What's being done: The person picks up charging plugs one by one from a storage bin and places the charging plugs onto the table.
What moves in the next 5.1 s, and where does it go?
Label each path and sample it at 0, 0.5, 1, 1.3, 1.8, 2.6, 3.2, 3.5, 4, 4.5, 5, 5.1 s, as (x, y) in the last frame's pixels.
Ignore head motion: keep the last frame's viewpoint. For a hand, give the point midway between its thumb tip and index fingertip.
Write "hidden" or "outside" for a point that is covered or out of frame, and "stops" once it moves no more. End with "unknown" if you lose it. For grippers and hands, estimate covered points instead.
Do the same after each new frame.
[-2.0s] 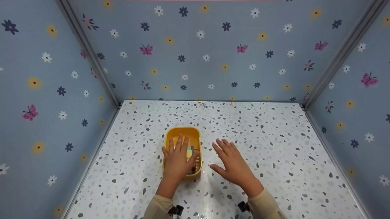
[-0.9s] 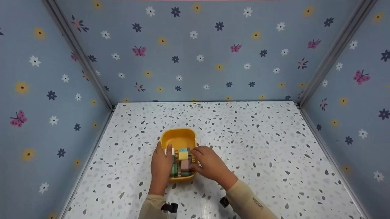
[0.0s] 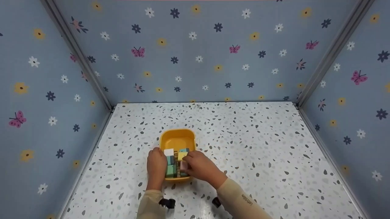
pink charging plug: (183, 165) (183, 166) (183, 165) (183, 166) (183, 166) (184, 162) (192, 150) (196, 147) (199, 144) stops
right hand: (180, 163) (180, 165) (181, 164) (180, 164) (179, 164) (179, 160) (187, 147) (191, 142) (196, 141) stops

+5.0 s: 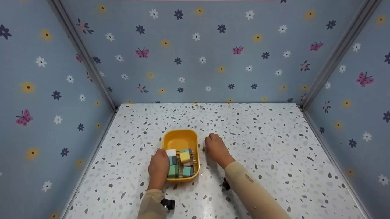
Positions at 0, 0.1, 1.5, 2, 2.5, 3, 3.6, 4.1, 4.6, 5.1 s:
right hand: (201, 142) (201, 142) (200, 143) (200, 142) (199, 141) (200, 144) (194, 144) (188, 146) (184, 149) (182, 152)

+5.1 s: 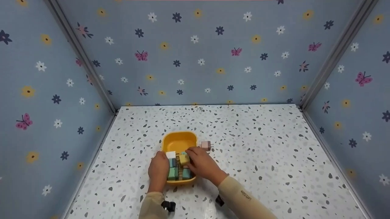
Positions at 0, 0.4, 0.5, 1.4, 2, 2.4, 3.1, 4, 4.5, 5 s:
yellow charging plug: (184, 159) (184, 159) (184, 159) (184, 158) (184, 159) (183, 159) (184, 158) (183, 158) (186, 156) (192, 154)
right hand: (182, 154) (181, 155) (181, 155) (179, 154) (179, 155) (179, 156) (179, 156) (178, 156) (183, 152) (188, 150)

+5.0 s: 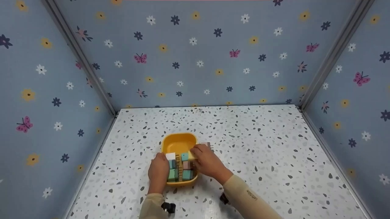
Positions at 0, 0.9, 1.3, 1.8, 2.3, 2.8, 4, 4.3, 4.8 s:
yellow charging plug: (191, 155) (200, 154) (203, 153) stops
right hand: (188, 151) (196, 149) stops

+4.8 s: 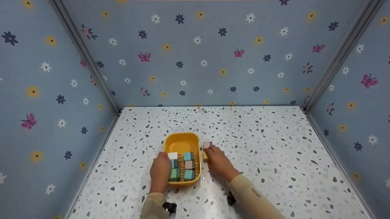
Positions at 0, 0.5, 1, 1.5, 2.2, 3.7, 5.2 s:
right hand: (200, 150) (200, 151) (201, 150) (202, 146) (192, 149) (183, 168) (185, 169)

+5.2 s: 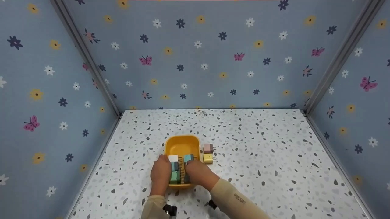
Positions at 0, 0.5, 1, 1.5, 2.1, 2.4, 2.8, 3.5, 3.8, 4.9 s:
teal charging plug: (187, 177) (187, 177) (187, 177) (187, 177) (188, 174) (188, 173) (188, 171) (194, 169) (198, 168) (207, 167)
right hand: (185, 172) (185, 172) (184, 172) (183, 171) (184, 170) (184, 170) (183, 170) (187, 168) (190, 167) (202, 165)

